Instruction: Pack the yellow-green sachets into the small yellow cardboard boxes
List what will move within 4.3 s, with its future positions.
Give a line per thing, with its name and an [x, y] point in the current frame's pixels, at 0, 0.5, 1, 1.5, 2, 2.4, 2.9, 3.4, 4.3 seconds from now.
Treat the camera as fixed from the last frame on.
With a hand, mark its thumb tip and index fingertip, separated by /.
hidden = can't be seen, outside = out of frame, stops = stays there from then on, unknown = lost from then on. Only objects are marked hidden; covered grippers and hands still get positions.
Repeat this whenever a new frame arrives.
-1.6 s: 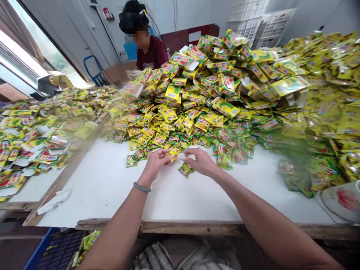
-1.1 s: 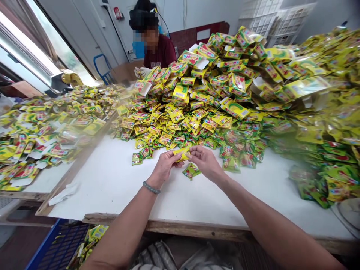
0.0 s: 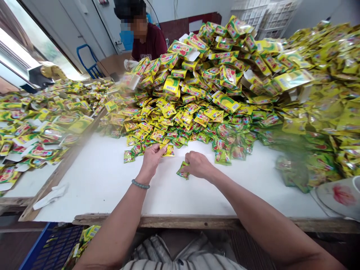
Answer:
small yellow cardboard box: [172, 86] [172, 86] [172, 86] [172, 86] [172, 86] [174, 142] [169, 148] [176, 156] [171, 159]
yellow sachet: [168, 151] [176, 149] [179, 150] [199, 127] [200, 133] [192, 138] [191, 142] [190, 146] hidden
green sachet: [183, 170] [185, 148] [184, 148] [206, 128] [205, 132] [197, 137] [194, 140] [195, 143] hidden
left hand: [170, 146]/[165, 150] [182, 148]/[178, 149] [181, 148]/[178, 145] [204, 128]/[197, 125] [176, 93]/[171, 83] [179, 150]/[176, 139] [172, 151]/[172, 147] [181, 160]/[181, 152] [178, 153]/[175, 148]
right hand: [181, 170]/[190, 165] [180, 143]/[187, 147] [177, 147]/[184, 153] [202, 126]/[200, 131] [198, 131]/[199, 139] [190, 137]/[189, 139] [190, 141]/[190, 140] [188, 142]/[190, 138] [175, 153]/[174, 150]

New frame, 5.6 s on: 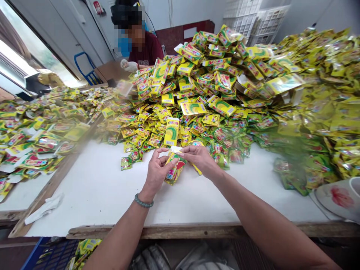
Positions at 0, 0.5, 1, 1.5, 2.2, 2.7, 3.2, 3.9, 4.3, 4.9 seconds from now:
small yellow cardboard box: [174, 165] [168, 169] [125, 191] hidden hidden hidden hidden hidden hidden hidden
small yellow cardboard box: [198, 146] [198, 146] [191, 151] [178, 162] [177, 171] [177, 171] [177, 171] [177, 171] [177, 171] [173, 162]
yellow sachet: hidden hidden hidden hidden [151, 144] [161, 147] [175, 152] [172, 152] [171, 153] [199, 141]
green sachet: hidden hidden hidden hidden [206, 156] [195, 147] [185, 150] [183, 148] [181, 152] [201, 138]
left hand: [179, 159]/[168, 151] [170, 156]/[163, 150] [136, 182]/[131, 171] [153, 181]/[148, 161] [155, 145]/[152, 145] unknown
right hand: [177, 153]/[176, 155] [173, 157]/[168, 157] [181, 149]/[187, 145] [178, 170]/[176, 154] [204, 155]/[205, 147] [193, 143]/[194, 145] [182, 149]/[185, 143] [179, 152]/[183, 145] [174, 154]/[175, 151] [192, 138]/[193, 136]

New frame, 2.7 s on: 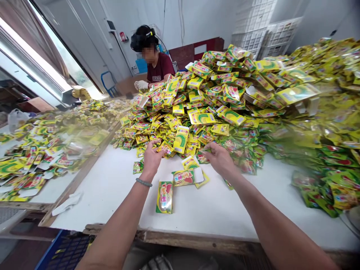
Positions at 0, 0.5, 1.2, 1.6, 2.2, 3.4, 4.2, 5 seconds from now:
small yellow cardboard box: [186, 177] [186, 177] [186, 177] [186, 177] [182, 169] [183, 171] [180, 172] [182, 169]
yellow sachet: [171, 154] [183, 158] [181, 159] [179, 159] [207, 149] [193, 155] hidden hidden
green sachet: [204, 155] [194, 157] [191, 155] [189, 159] [209, 146] [196, 152] hidden hidden
right hand: [201, 151]/[202, 153] [191, 155]/[194, 151] [187, 159]/[191, 152] [182, 160]/[183, 158] [200, 146]/[201, 144] [191, 153]/[195, 155] [183, 162]/[183, 161] unknown

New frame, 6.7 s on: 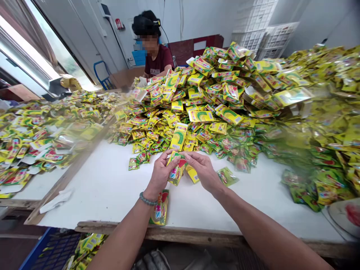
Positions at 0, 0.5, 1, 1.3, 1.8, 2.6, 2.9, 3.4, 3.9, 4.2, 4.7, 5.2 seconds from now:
small yellow cardboard box: [177, 168] [164, 170] hidden hidden hidden hidden hidden hidden hidden hidden hidden hidden
small yellow cardboard box: [192, 173] [192, 173] [192, 173] [192, 173] [194, 170] [176, 164] [183, 171] [183, 172] [179, 172] [177, 170] [175, 169] [177, 172]
green sachet: [228, 177] [228, 177] [215, 195] [214, 195] [217, 194] [199, 162] [196, 158] [191, 156] [187, 158] [184, 157] [181, 156] [185, 160]
yellow sachet: hidden hidden hidden hidden hidden hidden hidden hidden hidden hidden [191, 151] [200, 143]
left hand: [181, 157]/[178, 150] [167, 162]/[164, 153] [84, 215]/[83, 209] [145, 168]/[140, 172] [192, 185]/[195, 172] [179, 163]/[176, 157] [187, 168]/[185, 163] [187, 166]/[187, 162] [185, 165]/[185, 160] [182, 163]/[180, 155] stops
right hand: [184, 155]/[176, 153] [209, 162]/[211, 154] [212, 182]/[212, 174] [210, 184]/[210, 176] [210, 187]/[211, 185] [198, 157]/[199, 158] [196, 153]/[196, 154] [191, 153]/[195, 150] [186, 156]/[192, 155] [192, 149]/[190, 145] [192, 153]/[192, 156] [200, 143]/[200, 150]

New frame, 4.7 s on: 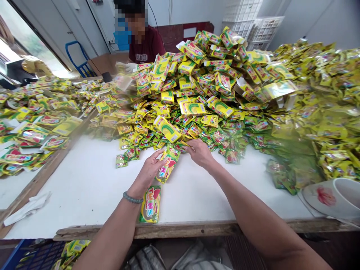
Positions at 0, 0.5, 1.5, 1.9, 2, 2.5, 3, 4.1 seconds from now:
small yellow cardboard box: [166, 166] [168, 168] [169, 173] [168, 172] [167, 172] [170, 172] [169, 166] [167, 169]
yellow sachet: [183, 145] [192, 137] [180, 152] [177, 152] [177, 152] hidden hidden hidden
left hand: [171, 158]/[167, 149] [173, 160]/[169, 149] [177, 162]/[173, 151] [175, 162]/[172, 151] [175, 162]/[172, 151] [175, 159]/[174, 153] [171, 153]/[166, 146] [171, 158]/[163, 151]
right hand: [184, 147]/[184, 150] [192, 137]/[192, 143] [179, 148]/[182, 153] [176, 152]/[184, 158] [175, 153]/[187, 159] [171, 156]/[173, 165] [169, 156]/[172, 155] [170, 159]/[169, 154]

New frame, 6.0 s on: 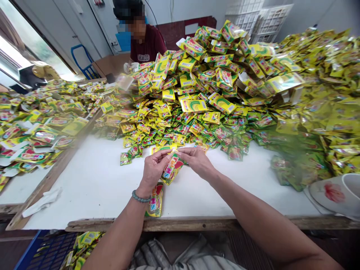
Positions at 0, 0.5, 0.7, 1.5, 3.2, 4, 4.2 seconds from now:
yellow sachet: hidden hidden [199, 150] hidden [184, 155] [179, 155] [178, 153]
left hand: [173, 155]/[173, 150] [171, 154]/[171, 149] [169, 151]/[167, 147] [172, 157]/[172, 152] [103, 210]/[102, 211] [180, 158]/[173, 153] [177, 156]/[173, 152]

